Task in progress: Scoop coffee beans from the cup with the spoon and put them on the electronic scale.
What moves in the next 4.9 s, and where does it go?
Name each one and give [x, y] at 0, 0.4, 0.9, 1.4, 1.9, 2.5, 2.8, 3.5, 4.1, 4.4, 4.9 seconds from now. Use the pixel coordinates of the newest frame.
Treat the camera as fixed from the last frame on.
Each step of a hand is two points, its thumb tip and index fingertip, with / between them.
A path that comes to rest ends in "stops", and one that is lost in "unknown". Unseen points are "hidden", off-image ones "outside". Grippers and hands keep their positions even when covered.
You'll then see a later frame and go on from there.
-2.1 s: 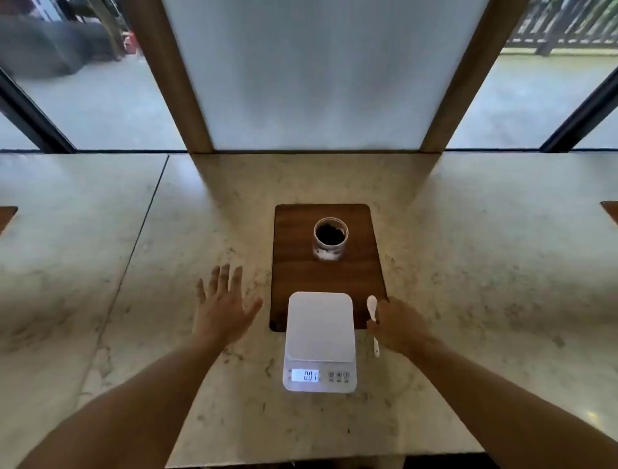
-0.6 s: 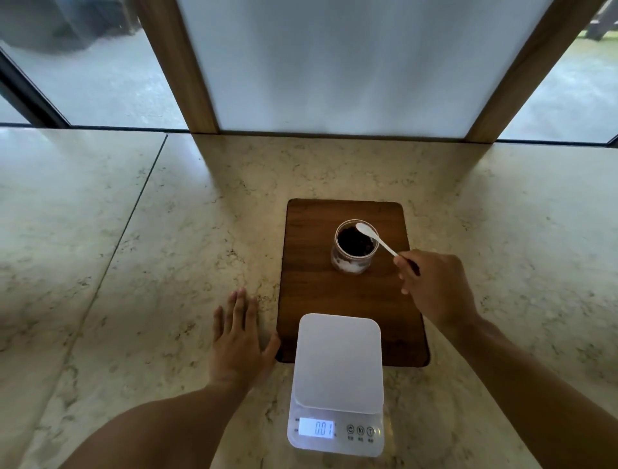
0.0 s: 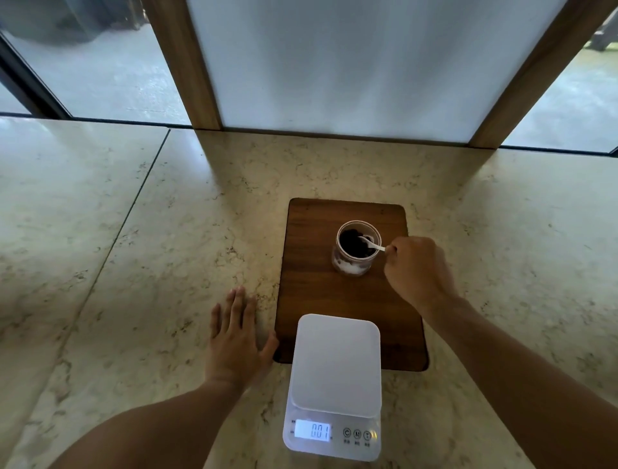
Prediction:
small white spoon: [377, 247] [375, 247] [374, 250] [373, 250] [373, 248] [378, 251] [374, 272] [361, 358] [361, 363] [361, 360] [364, 302]
spoonful of coffee beans: hidden hidden hidden hidden [350, 238] [356, 240] [350, 263] [335, 352] [333, 362] [333, 368] [333, 368]
right hand: [394, 247]/[396, 261] [395, 243]/[392, 258] [392, 248]/[388, 261] [390, 252]/[386, 256] [392, 249]/[386, 264] [402, 252]/[394, 266] [400, 272]/[393, 288] [388, 358]/[384, 373] [388, 365]/[379, 373] [391, 365]/[383, 367] [396, 309]/[385, 320]

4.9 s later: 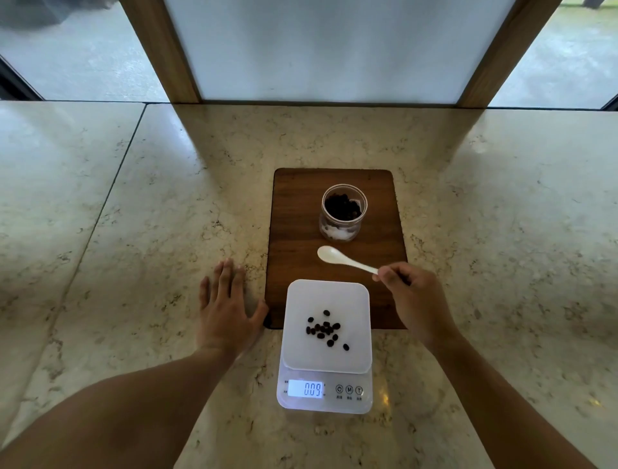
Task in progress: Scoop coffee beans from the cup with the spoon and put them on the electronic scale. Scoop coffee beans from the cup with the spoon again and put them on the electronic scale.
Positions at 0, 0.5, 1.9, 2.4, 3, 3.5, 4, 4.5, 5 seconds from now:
small white spoon: [351, 262] [367, 202] [362, 212] [360, 213] [358, 211] [362, 211] [362, 210] stops
right hand: [383, 267]/[373, 278] [387, 198]/[385, 210] [381, 205]/[379, 218] [376, 207]/[368, 219] [371, 206]/[365, 216] [376, 208]/[370, 217] [377, 208]/[372, 215] [380, 209]/[374, 215] [388, 206]/[380, 218]

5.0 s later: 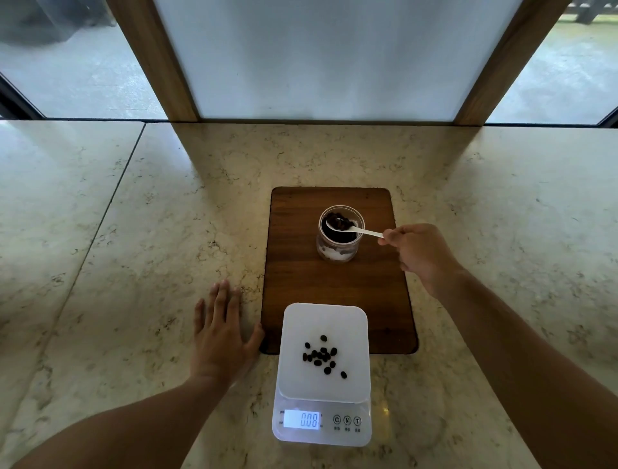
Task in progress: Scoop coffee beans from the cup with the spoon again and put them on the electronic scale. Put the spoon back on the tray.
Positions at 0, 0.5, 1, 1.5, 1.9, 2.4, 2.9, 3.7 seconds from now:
small white spoon: [361, 230] [363, 257] [358, 316] [353, 330] [352, 325] [375, 317] [382, 333] [383, 344]
spoonful of coffee beans: [339, 222] [340, 250] [331, 311] [328, 327] [327, 334] stops
right hand: [385, 230]/[378, 242] [391, 254]/[383, 268] [383, 310]/[377, 325] [379, 327]/[373, 335] [382, 329]/[375, 328] [400, 341]/[394, 340] [394, 361]/[392, 367] [385, 369]/[394, 386]

